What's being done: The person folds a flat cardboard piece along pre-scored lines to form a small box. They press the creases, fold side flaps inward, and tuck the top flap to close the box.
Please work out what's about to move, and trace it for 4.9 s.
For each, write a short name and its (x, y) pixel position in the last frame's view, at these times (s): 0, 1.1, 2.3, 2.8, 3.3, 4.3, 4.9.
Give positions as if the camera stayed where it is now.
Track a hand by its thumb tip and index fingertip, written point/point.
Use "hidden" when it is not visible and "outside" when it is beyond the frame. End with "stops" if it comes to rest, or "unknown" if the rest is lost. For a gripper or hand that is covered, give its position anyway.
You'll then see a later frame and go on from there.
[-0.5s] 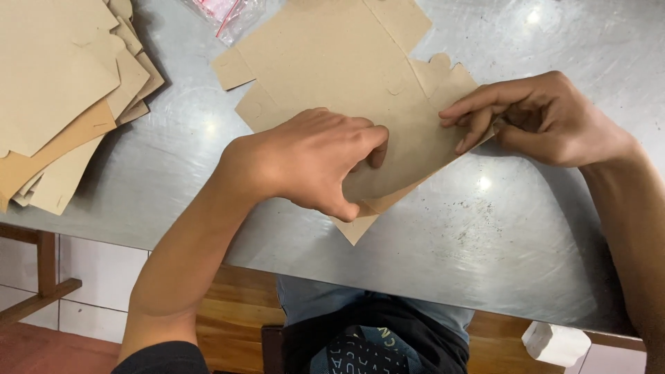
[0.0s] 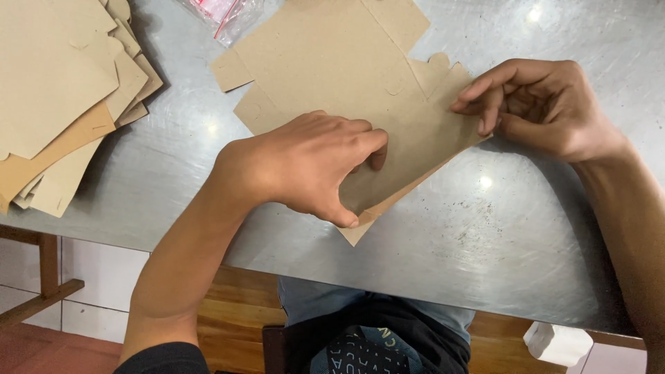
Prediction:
flat brown cardboard box blank: (359, 99) (358, 106) (362, 105) (368, 103) (433, 124) outside outside
left hand: (349, 222)/(367, 170) (391, 214)/(394, 186) (388, 236)/(397, 187) (401, 241)/(394, 238) (484, 226)/(481, 222) unknown
right hand: (489, 121)/(465, 97) (484, 157)/(449, 118) (489, 168)/(442, 115) (500, 137)/(459, 113) (617, 164)/(574, 103) unknown

